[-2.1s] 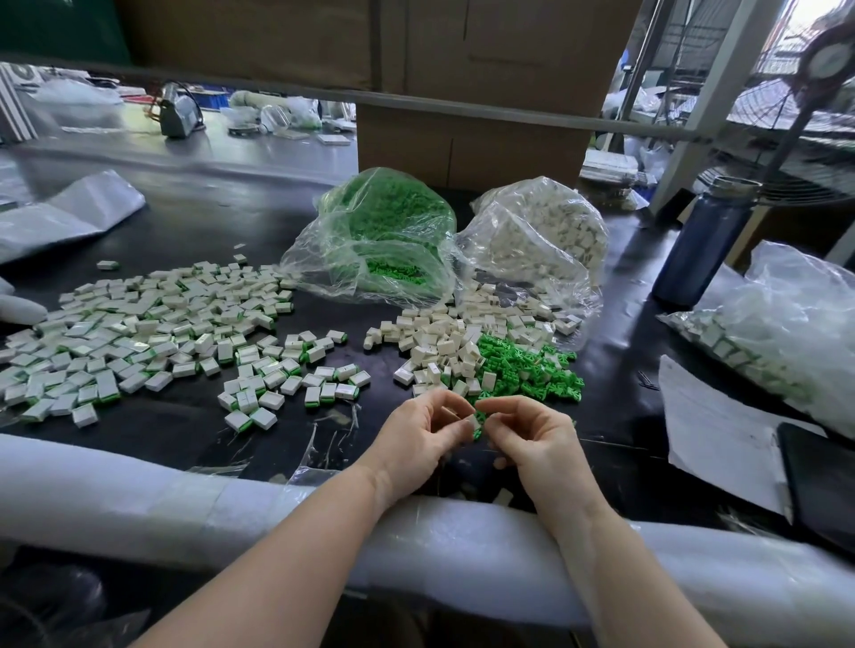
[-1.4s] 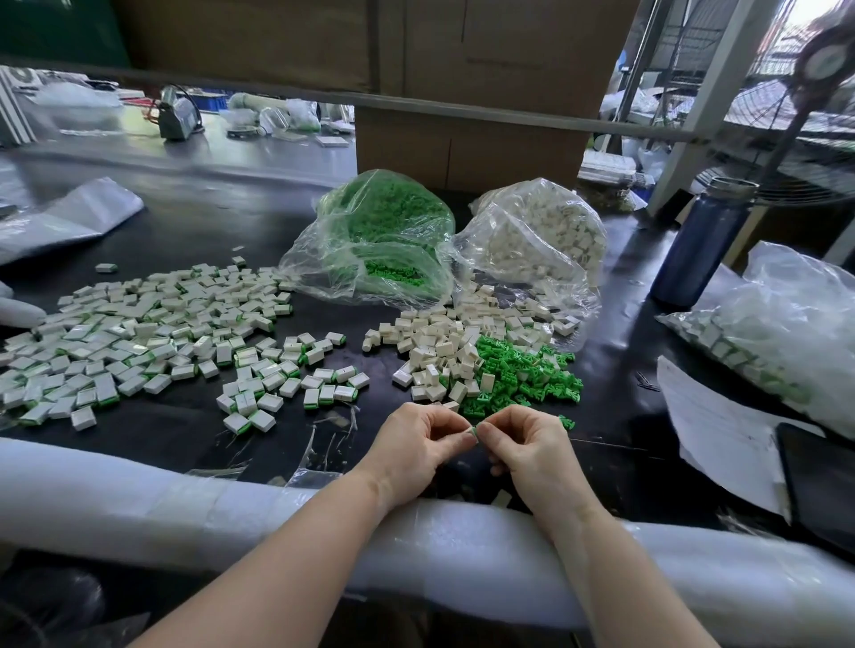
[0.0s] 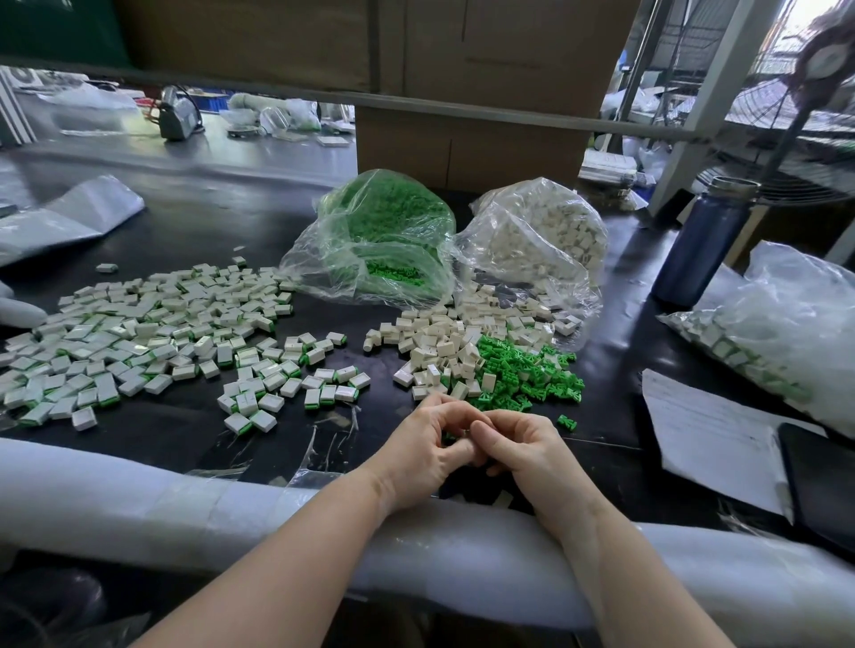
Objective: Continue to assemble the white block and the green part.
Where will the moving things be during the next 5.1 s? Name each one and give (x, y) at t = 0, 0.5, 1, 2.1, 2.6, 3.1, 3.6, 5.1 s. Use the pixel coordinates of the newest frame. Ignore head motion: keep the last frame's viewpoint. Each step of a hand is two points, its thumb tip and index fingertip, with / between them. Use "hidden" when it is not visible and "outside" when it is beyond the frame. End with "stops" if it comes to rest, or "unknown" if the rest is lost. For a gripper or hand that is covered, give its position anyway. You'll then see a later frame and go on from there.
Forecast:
white plastic block: hidden hidden hidden (467, 430) (467, 427) (468, 423) (468, 420) (475, 478)
left hand: (481, 441)/(497, 431) (485, 447)/(497, 439) (485, 447)/(498, 440) (482, 445)/(497, 438) (482, 446)/(497, 439) (482, 438)/(495, 431) (471, 423)/(479, 414) (451, 402)/(441, 387)
right hand: (464, 428)/(452, 431) (468, 431)/(458, 443) (469, 433)/(460, 445) (470, 430)/(462, 446) (468, 433)/(461, 446) (470, 420)/(458, 439) (472, 430)/(468, 416) (463, 420)/(463, 412)

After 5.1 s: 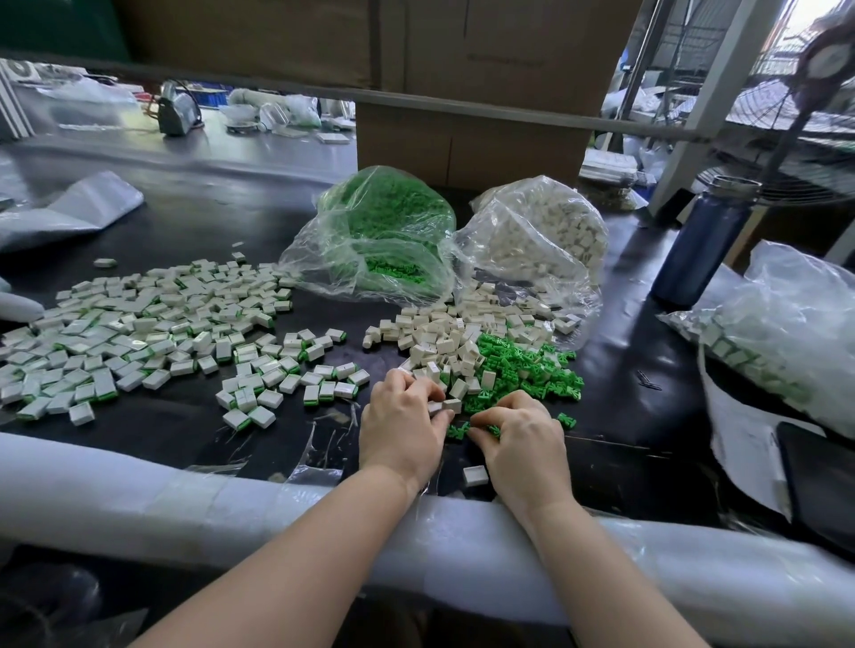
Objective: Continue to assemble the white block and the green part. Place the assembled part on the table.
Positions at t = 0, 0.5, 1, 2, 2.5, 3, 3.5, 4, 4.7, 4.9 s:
white plastic block: (434, 406) (435, 405) (430, 408) (469, 420) (474, 422) (473, 434) (475, 438) (473, 424) stops
small green plastic clip: (492, 429) (496, 428) (498, 410) (490, 410) (482, 417) (481, 425) (481, 421) (481, 417) (479, 417) (474, 422)
left hand: (451, 399)/(440, 385) (457, 398)/(441, 390) (448, 398)/(450, 396) (471, 417)/(483, 411) (470, 422)/(475, 411) (469, 428)/(481, 428) (474, 433)/(486, 431) (471, 414)/(477, 423) (478, 420)/(485, 421) (472, 426)/(479, 428)
right hand: (462, 417)/(463, 410) (475, 424)/(475, 424) (493, 411)/(482, 404) (488, 410)/(488, 408) (481, 419)/(483, 419) (479, 433)/(481, 420) (475, 439)/(481, 428) (482, 420)/(481, 423) (476, 420)/(479, 425) (473, 425)/(474, 431)

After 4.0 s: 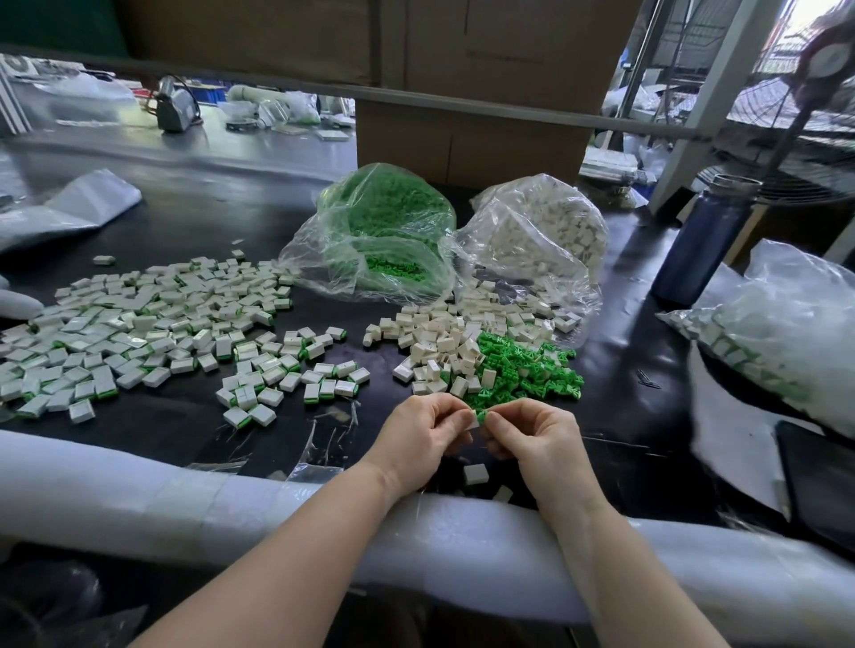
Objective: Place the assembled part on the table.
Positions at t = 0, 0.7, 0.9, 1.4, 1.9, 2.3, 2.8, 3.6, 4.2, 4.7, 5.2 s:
left hand: (471, 412)/(478, 421) (478, 418)/(486, 420) (472, 424)/(479, 426) (482, 422)/(489, 419) (483, 432)/(495, 430) stops
right hand: (482, 418)/(481, 421) (476, 419)/(480, 423) (473, 423)/(475, 429) (471, 407)/(455, 429) (473, 417)/(462, 434) stops

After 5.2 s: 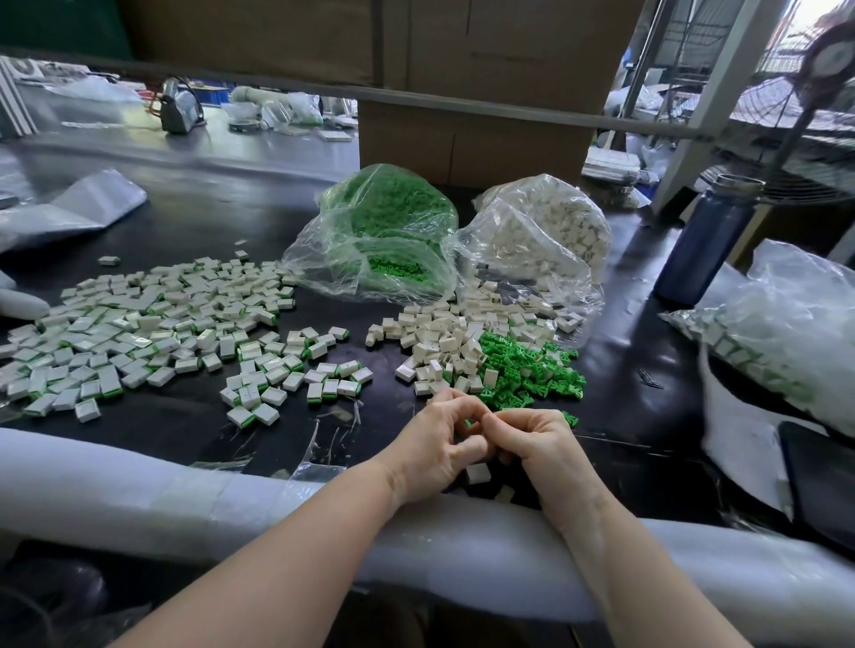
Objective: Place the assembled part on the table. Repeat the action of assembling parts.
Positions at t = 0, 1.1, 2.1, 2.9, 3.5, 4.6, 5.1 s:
white plastic block: hidden (435, 372) hidden (372, 385) stops
small green plastic clip: hidden (436, 379) hidden (377, 392) stops
white plastic block: hidden (440, 404) (440, 404) (462, 423) (464, 409) (473, 419) (477, 435)
small green plastic clip: hidden hidden hidden (495, 412) (488, 399) (481, 418) (483, 430)
left hand: (486, 436)/(496, 431) (429, 387)/(434, 369) (429, 386)/(425, 379) (464, 411)/(471, 407) (468, 404)/(485, 394) (472, 411)/(482, 410) (476, 424)/(485, 427)
right hand: (477, 417)/(464, 437) (503, 403)/(502, 408) (466, 413)/(451, 396) (491, 412)/(486, 404) (490, 411)/(488, 403) (480, 418)/(479, 417) (476, 435)/(485, 427)

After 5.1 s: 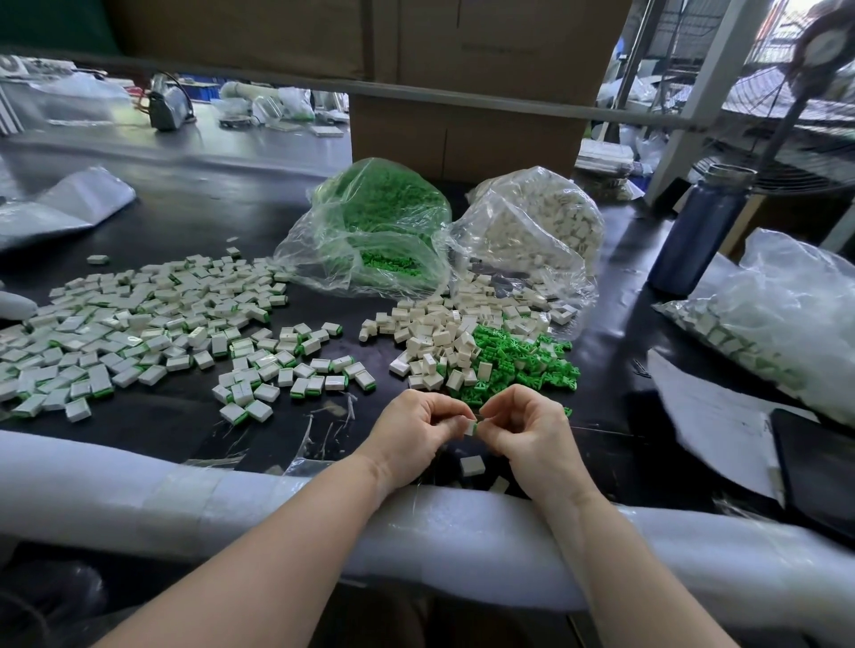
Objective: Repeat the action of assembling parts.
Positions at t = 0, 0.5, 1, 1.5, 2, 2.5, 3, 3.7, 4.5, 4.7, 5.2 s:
white plastic block: (470, 428) (470, 431) (466, 414) (462, 406) (464, 425) (468, 414) (466, 430) (464, 414) stops
small green plastic clip: (477, 422) (476, 413) (474, 405) (475, 406) (474, 424) (477, 413) (474, 426) (478, 410) (474, 417) stops
right hand: (470, 427)/(478, 419) (468, 434)/(478, 425) (470, 410)/(474, 406) (477, 404)/(474, 413) (472, 421)/(474, 435) (478, 408)/(476, 411) (472, 421)/(473, 434) (477, 407)/(477, 419) (472, 412)/(473, 424) (471, 419)/(472, 431) (480, 413)/(477, 410)

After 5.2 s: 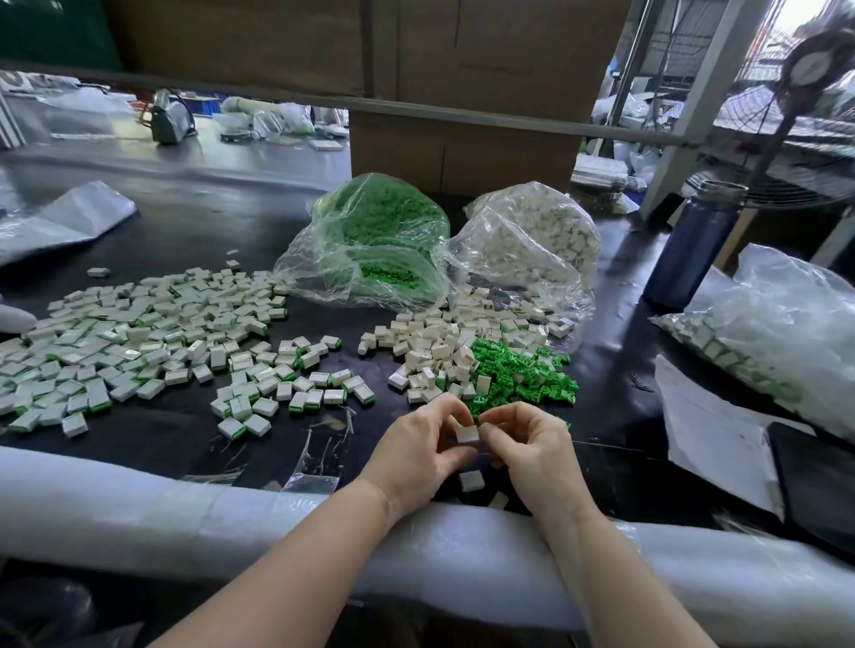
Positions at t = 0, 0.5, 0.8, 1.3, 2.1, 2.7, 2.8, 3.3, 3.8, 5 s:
left hand: (478, 443)/(474, 425) (469, 426)/(476, 425) (470, 433)/(473, 432) (469, 434)/(469, 428) (469, 425)/(472, 424) (471, 439)/(474, 440) (471, 439)/(472, 443) (476, 436)/(471, 426) (467, 428)/(473, 431) (469, 433)/(475, 431)
right hand: (479, 427)/(476, 424) (472, 424)/(474, 433) (472, 431)/(472, 444) (470, 436)/(473, 448) (473, 425)/(473, 436) (471, 437)/(473, 452) (470, 439)/(471, 453) (475, 428)/(472, 427) stops

